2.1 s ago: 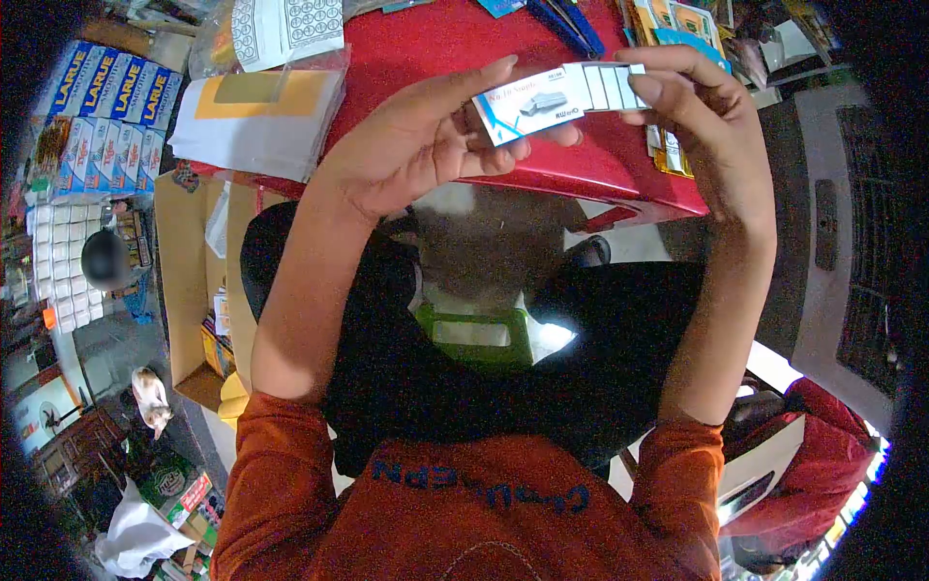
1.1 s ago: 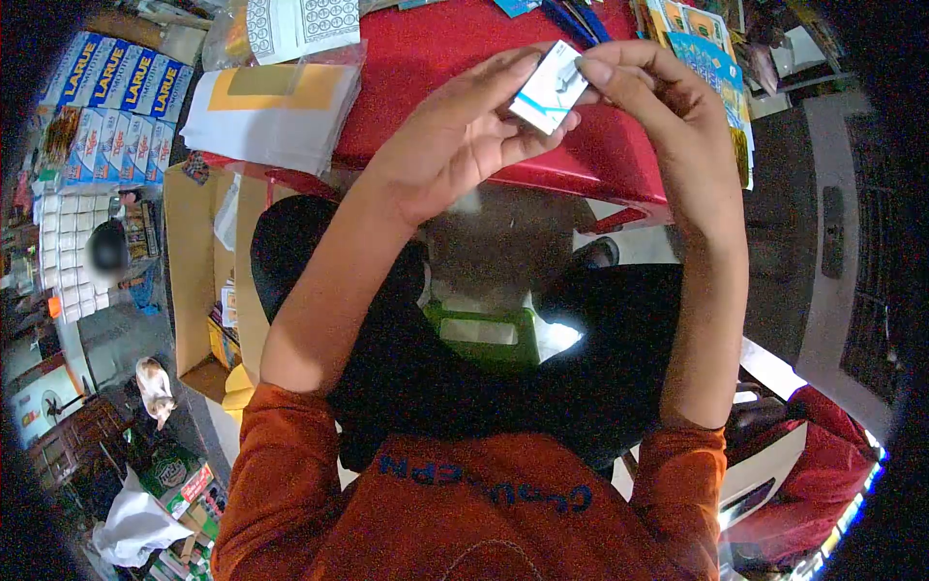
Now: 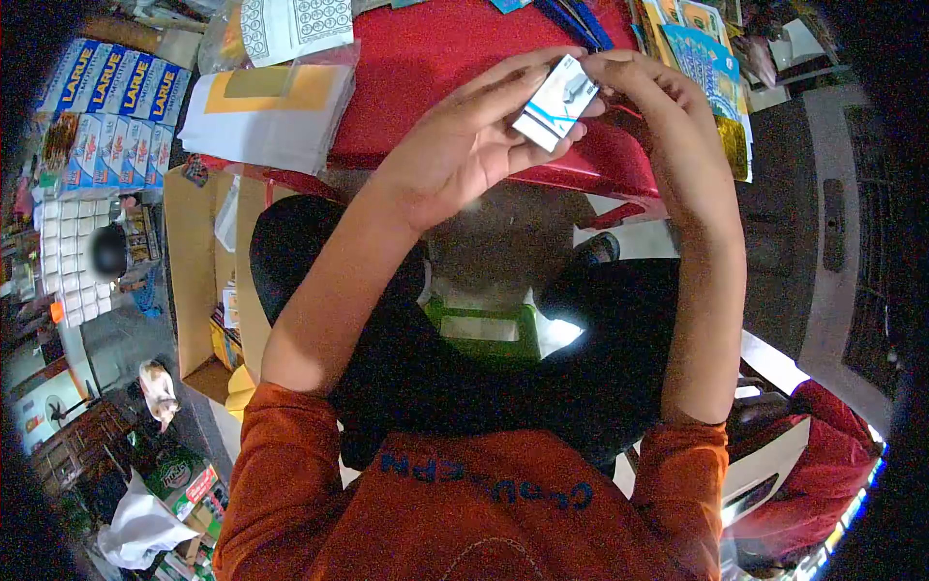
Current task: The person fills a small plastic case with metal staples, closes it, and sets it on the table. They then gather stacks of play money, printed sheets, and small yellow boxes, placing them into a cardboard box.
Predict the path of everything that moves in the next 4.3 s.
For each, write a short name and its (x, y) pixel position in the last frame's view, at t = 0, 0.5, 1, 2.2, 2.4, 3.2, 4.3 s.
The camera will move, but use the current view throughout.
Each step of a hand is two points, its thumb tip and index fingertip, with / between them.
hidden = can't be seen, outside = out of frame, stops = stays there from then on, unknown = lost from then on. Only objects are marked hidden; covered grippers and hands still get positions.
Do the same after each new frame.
small white and blue staple box: (556, 103) (537, 56) (514, 52) (477, 82) (477, 82) (451, 35) outside
left hand: (527, 64)/(570, 57) (494, 42)/(529, 24) (489, 40)/(519, 6) outside outside (441, 253)/(468, 188) (463, 83)/(474, 103)
right hand: (603, 71)/(577, 72) (544, 100)/outside (570, 89)/outside (552, 115)/(546, 68) (532, 89)/(474, 41) (492, 43)/(482, 19) unknown

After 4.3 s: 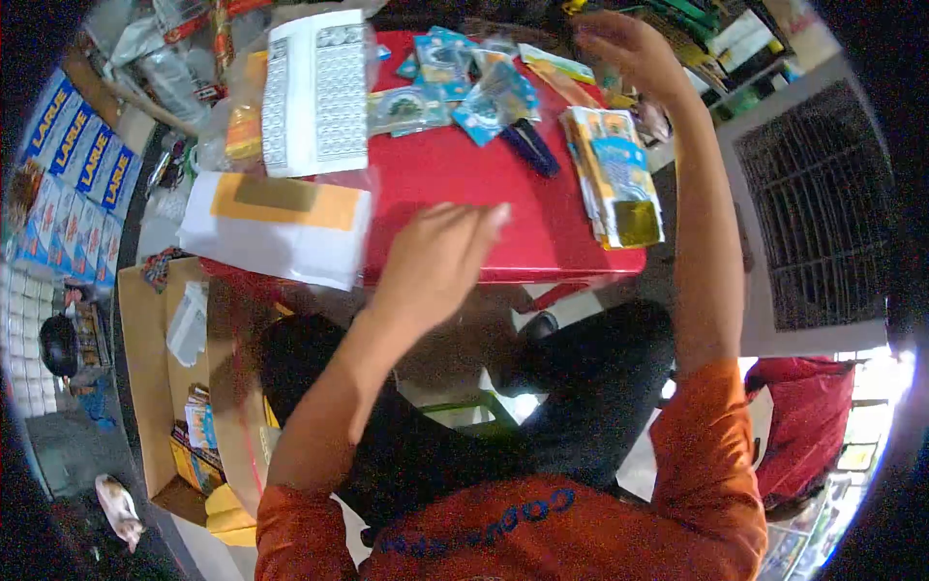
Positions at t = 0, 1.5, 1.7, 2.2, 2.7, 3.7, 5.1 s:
stack of play dollar bills: (496, 62) (496, 62) (505, 83) (502, 74) (484, 123) (446, 137) (543, 103)
thin stack of blue play money: (495, 103) (489, 180) (499, 187) stops
small clear plastic wrapper: hidden hidden hidden hidden hidden (590, 30) (405, 310)
left hand: (499, 219)/(492, 230) (393, 115)/(399, 101) (406, 112)/(413, 101) (465, 118)/(468, 119) (475, 101)/(487, 103) (439, 117)/(443, 108) (545, 81)/(549, 79)
right hand: (583, 39)/(578, 22) (509, 187)/(512, 158) (507, 89)/(519, 80) (491, 89)/(511, 86) (486, 118)/(488, 92) (585, 53)/(576, 54) (518, 343)/(487, 329)

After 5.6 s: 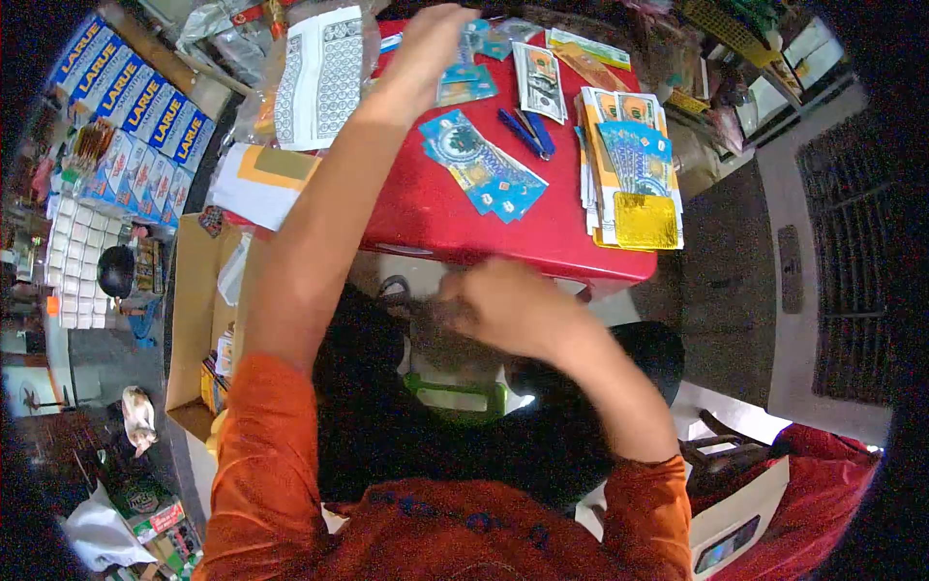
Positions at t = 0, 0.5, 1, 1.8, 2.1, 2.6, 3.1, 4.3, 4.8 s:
thick bundle of blue play money: (462, 84) (331, 102) (245, 121) (249, 134) (252, 136) (272, 129) (251, 131) (281, 103) (277, 104)
small clear plastic wrapper: (421, 309) (455, 310) stops
left hand: (468, 13)/(473, 11) (307, 93)/(328, 82) (267, 94)/(291, 82) (246, 101)/(293, 74) (257, 96)/(295, 82) (267, 87)/(306, 81) (254, 95)/(296, 69) (311, 92)/(328, 77) (269, 80)/(306, 68)
right hand: (464, 320)/(462, 304) (444, 52)/(484, 31) (345, 49)/(357, 30) (294, 80)/(324, 38) (453, 113)/(436, 58) (455, 101)/(446, 51) (381, 24)/(416, 11) (452, 37)/(490, 35) (403, 52)/(450, 31)

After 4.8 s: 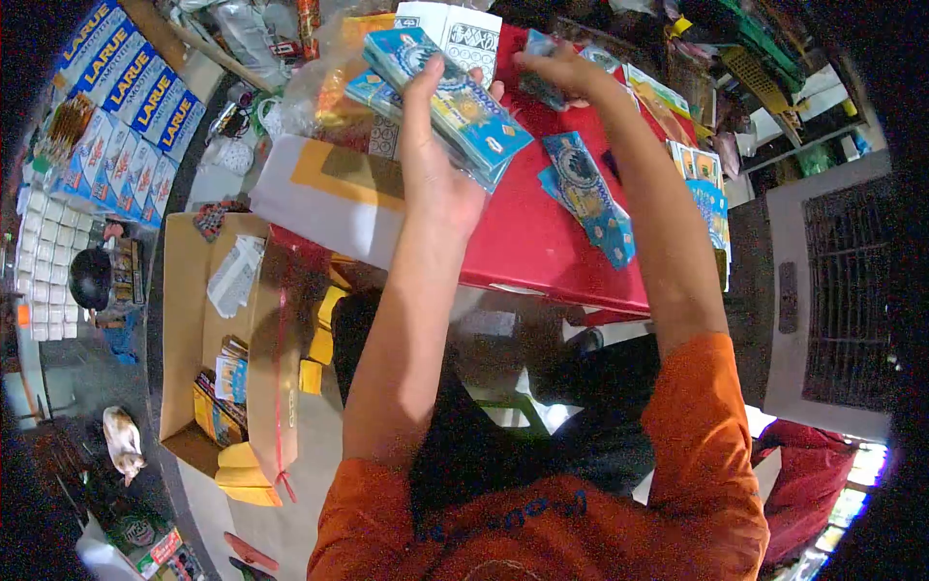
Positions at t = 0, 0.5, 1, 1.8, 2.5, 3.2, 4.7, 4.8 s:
thick bundle of blue play money: (444, 105) (476, 108) (425, 103) (458, 107) (675, 226) (671, 206) (539, 72) (539, 72)
long clear plastic sleeve: hidden (536, 55) (557, 277) stops
left hand: (421, 63)/(447, 59) (455, 64)/(482, 63) (378, 81)/(419, 58) (455, 72)/(466, 67) (685, 231)/(667, 168) (684, 238)/(658, 184) (544, 148)/(528, 154) (552, 151)/(540, 161)
right hand: (507, 62)/(542, 47) (545, 75)/(532, 60) (597, 51)/(606, 50) (607, 12)/(587, 7) (670, 248)/(658, 192) (646, 230)/(673, 193) (613, 193)/(625, 168) (605, 217)/(624, 191)

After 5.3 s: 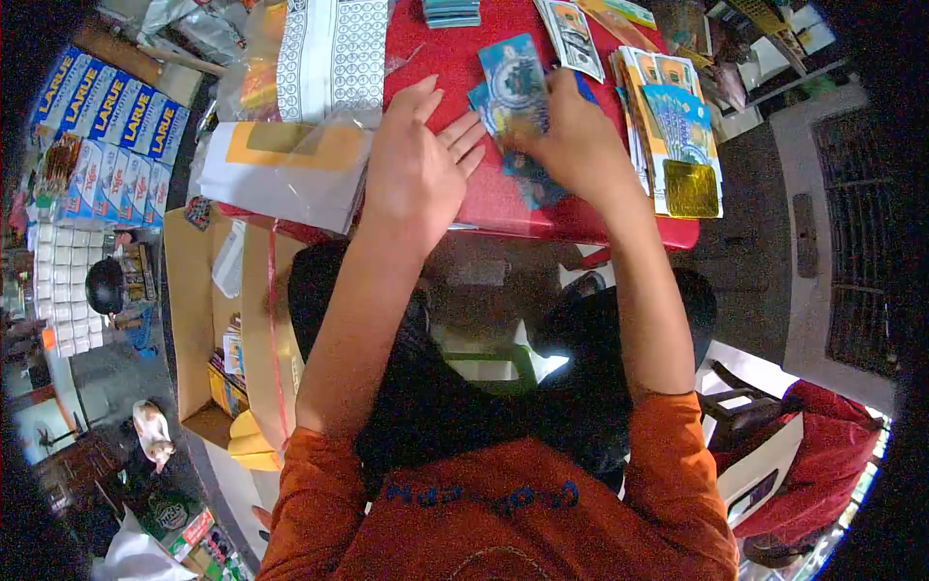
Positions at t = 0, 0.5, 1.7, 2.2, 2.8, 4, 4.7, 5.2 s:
thin stack of blue play money: (520, 110) (552, 54) outside outside stops
white sheets printed with black coin pattern: (332, 55) (332, 55) (332, 55) (314, 48) (134, 317) (134, 367) (164, 524) (192, 294)
left hand: (424, 80)/(447, 89) (495, 74)/(513, 49) (424, 83)/(374, 53) (299, 121)/(238, 108) (124, 314)/(132, 276) (128, 367)/(118, 344) (142, 532)/(122, 510) (210, 280)/(195, 240)
right hand: (513, 135)/(554, 92) (529, 93)/(554, 51) outside (381, 30)/(392, 30) (136, 239)/(140, 220) (249, 207)/(276, 160) (196, 223)/(201, 161) (230, 258)/(230, 195)

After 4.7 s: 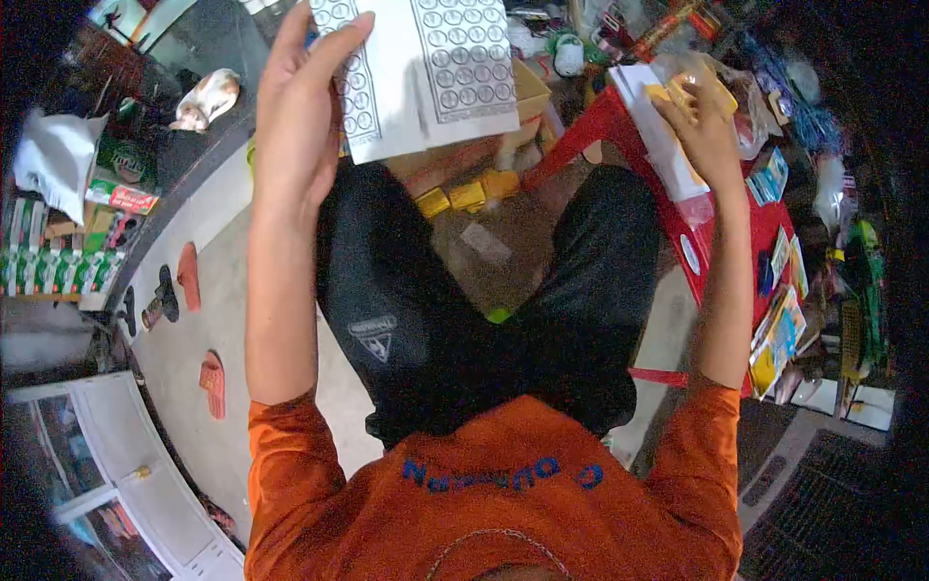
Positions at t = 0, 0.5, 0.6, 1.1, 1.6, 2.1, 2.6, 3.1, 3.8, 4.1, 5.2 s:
white sheets printed with black coin pattern: (417, 70) (687, 125) (718, 153) (695, 165) hidden hidden hidden hidden hidden hidden hidden
small yellow-gold packet: (431, 203) (431, 203) (431, 203) (431, 203) (422, 201) (438, 198) (433, 206) (469, 171) (472, 180) (474, 166) (468, 181)
small yellow-gold packet: (466, 196) (466, 196) (466, 196) (466, 196) (466, 196) (462, 196) (468, 195) (487, 185) (488, 179) (494, 186) (475, 179)
left hand: (360, 25)/outside (668, 128)/(664, 104) (672, 130)/(670, 113) (470, 102)/(480, 103) (432, 224)/(432, 205) (430, 220)/(428, 194) (443, 218)/(437, 193) (479, 188)/(459, 166) (483, 191)/(463, 179) (480, 176)/(478, 175) (476, 181)/(469, 174)
right hand: (667, 101)/(686, 91) (692, 144)/(702, 130) (727, 172)/(737, 164) (640, 120)/(653, 100) (473, 199)/(470, 179) (472, 212)/(472, 188) (499, 177)/(510, 190) (497, 165)/(501, 171) (493, 192)/(512, 193) (487, 185)/(491, 189) (482, 181)/(471, 185)

